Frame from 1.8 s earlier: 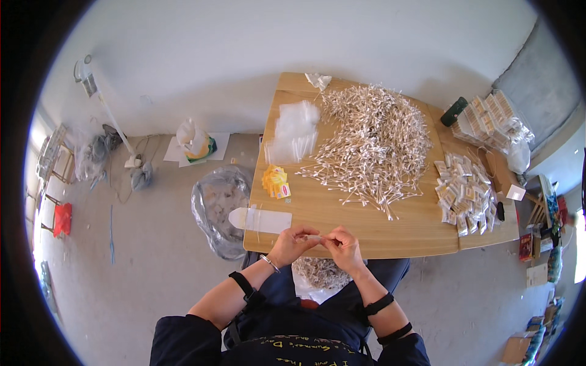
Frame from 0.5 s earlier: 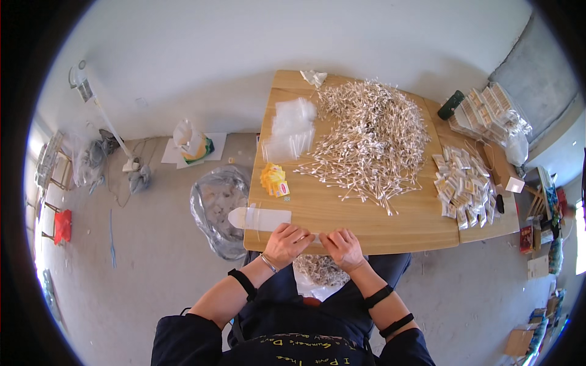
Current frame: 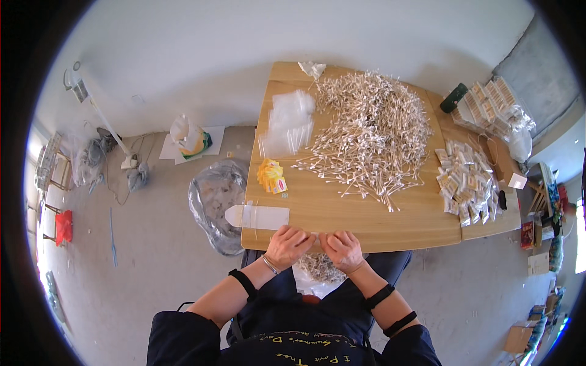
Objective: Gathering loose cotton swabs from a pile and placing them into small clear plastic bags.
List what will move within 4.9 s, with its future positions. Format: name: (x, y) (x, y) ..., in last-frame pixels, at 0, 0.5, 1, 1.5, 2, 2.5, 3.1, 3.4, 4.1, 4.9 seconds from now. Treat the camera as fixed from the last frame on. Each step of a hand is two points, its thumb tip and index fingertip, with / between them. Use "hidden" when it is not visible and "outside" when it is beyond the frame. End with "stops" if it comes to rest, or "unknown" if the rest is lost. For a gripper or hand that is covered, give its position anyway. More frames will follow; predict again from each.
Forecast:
filled clear packet of cotton swabs with yellow label: (317, 241) (313, 238) (314, 237) (316, 238) (315, 240) (314, 240) (314, 237) (313, 244) (307, 247) (321, 253)
left hand: (306, 244)/(314, 238) (312, 238)/(309, 232) (310, 232)/(307, 233) (308, 235)/(309, 232) (303, 243)/(312, 236) (305, 240)/(312, 232) (310, 228)/(308, 225) (309, 234)/(307, 229) (303, 245)/(301, 241) (309, 228)/(312, 233)
right hand: (328, 244)/(322, 235) (318, 238)/(320, 229) (318, 233)/(320, 234) (322, 238)/(319, 233) (325, 244)/(320, 232) (323, 238)/(319, 228) (324, 230)/(325, 225) (320, 236)/(321, 231) (313, 246)/(313, 242) (326, 228)/(322, 233)

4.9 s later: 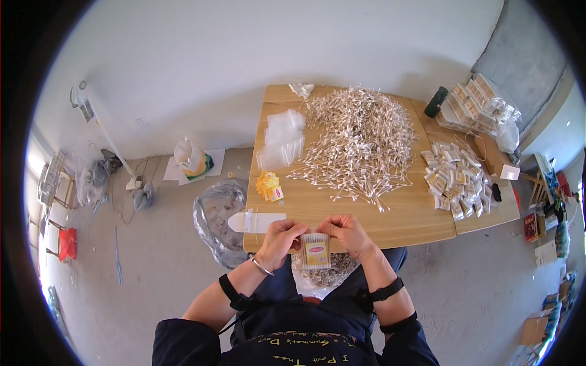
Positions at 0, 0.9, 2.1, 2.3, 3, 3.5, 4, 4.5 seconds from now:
filled clear packet of cotton swabs with yellow label: (316, 250) (317, 246) (426, 177) (441, 181) hidden hidden hidden hidden
small empty clear plastic bag: hidden hidden hidden hidden hidden (292, 157) (288, 163) (254, 202)
left hand: (303, 227)/(306, 232) (328, 259)/(329, 245) (289, 246)/(286, 229) (286, 246)/(283, 235) (292, 251)/(289, 243) (295, 250)/(292, 242) (295, 246)/(292, 237) (259, 204)/(260, 210)
right hand: (319, 226)/(316, 231) (315, 237)/(311, 238) (436, 190)/(429, 194) (430, 189)/(426, 192) (289, 166)/(293, 154) (289, 169)/(297, 165) (296, 165)/(303, 167) (270, 202)/(273, 186)

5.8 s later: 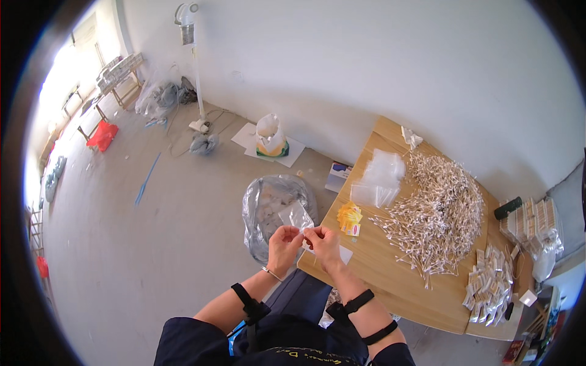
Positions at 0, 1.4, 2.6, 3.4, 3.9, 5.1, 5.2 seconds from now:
small empty clear plastic bag: (297, 218) (286, 222) (292, 232) (299, 233) stops
left hand: (301, 236)/(296, 231) (290, 233)/(290, 235) (295, 253)/(291, 255) (372, 265)/(381, 249) stops
right hand: (305, 229)/(306, 235) (302, 228)/(302, 227) (311, 231)/(311, 225) (405, 220)/(414, 208) (429, 241)/(440, 231) (423, 270)/(436, 265) (422, 275)/(437, 272)

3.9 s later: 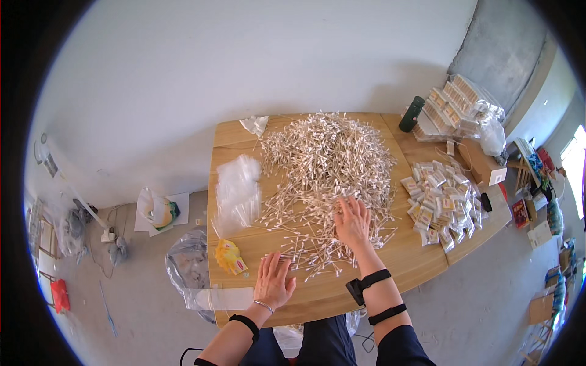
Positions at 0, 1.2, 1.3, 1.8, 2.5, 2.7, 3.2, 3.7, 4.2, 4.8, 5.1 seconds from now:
small bunch of cotton swabs: hidden hidden hidden (293, 265) (291, 274) (288, 284) stops
left hand: (292, 279)/(289, 261) (293, 280)/(288, 261) (293, 279)/(288, 261) (281, 272)/(279, 257) (285, 277)/(286, 269) (281, 289)/(282, 282) (279, 288)/(278, 278) (278, 287)/(278, 280) (278, 266)/(278, 264) (282, 282)/(283, 271) (272, 286)/(274, 270)
right hand: (338, 215)/(342, 196) (351, 246)/(363, 232) (354, 252)/(369, 238) (298, 275)/(303, 250) (307, 266)/(305, 253) (295, 261)/(300, 248) (300, 255)/(301, 247) (296, 273)/(293, 267) (297, 275)/(294, 273) (308, 276)/(304, 269) (303, 281)/(306, 265)

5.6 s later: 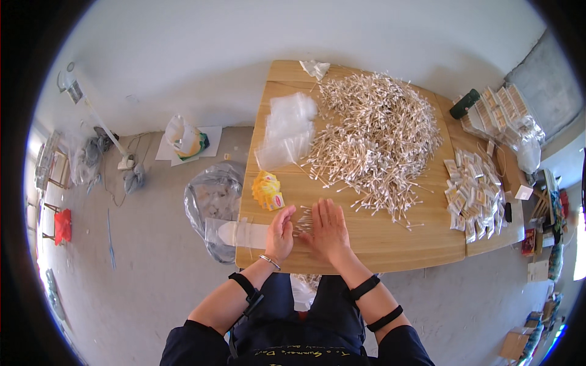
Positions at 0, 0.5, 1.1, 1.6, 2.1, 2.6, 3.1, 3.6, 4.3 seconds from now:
small bunch of cotton swabs: (309, 222) (310, 222) (308, 224) (308, 226) (310, 228) (311, 231) (313, 231) (307, 234) (312, 231)
right hand: (302, 235)/(317, 205) (302, 244)/(315, 212) (305, 249)/(316, 219) (311, 236)/(319, 209) (331, 213)/(333, 198) (324, 222)/(322, 209) (323, 234)/(332, 213) (296, 261)/(310, 229) (330, 225)/(341, 206)

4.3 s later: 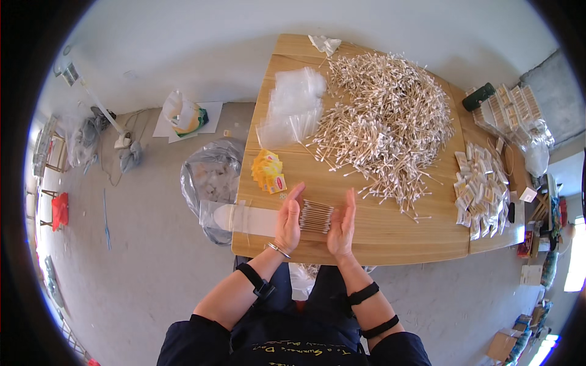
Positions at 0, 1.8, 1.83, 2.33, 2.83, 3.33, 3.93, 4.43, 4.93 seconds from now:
left hand: (291, 201)/(300, 185) (303, 204)/(302, 189) (303, 204)/(302, 189) (294, 202)/(297, 189) (297, 201)/(298, 188) (296, 201)/(297, 188) (295, 199)/(295, 186) (290, 197)/(293, 185) (296, 207)/(302, 192)
right hand: (335, 211)/(348, 192) (331, 201)/(331, 198) (328, 203)/(329, 199) (326, 199)/(327, 196) (319, 207)/(319, 205) (318, 207)/(319, 204) (322, 273)/(321, 266) (320, 205)/(318, 196) (331, 206)/(327, 194)

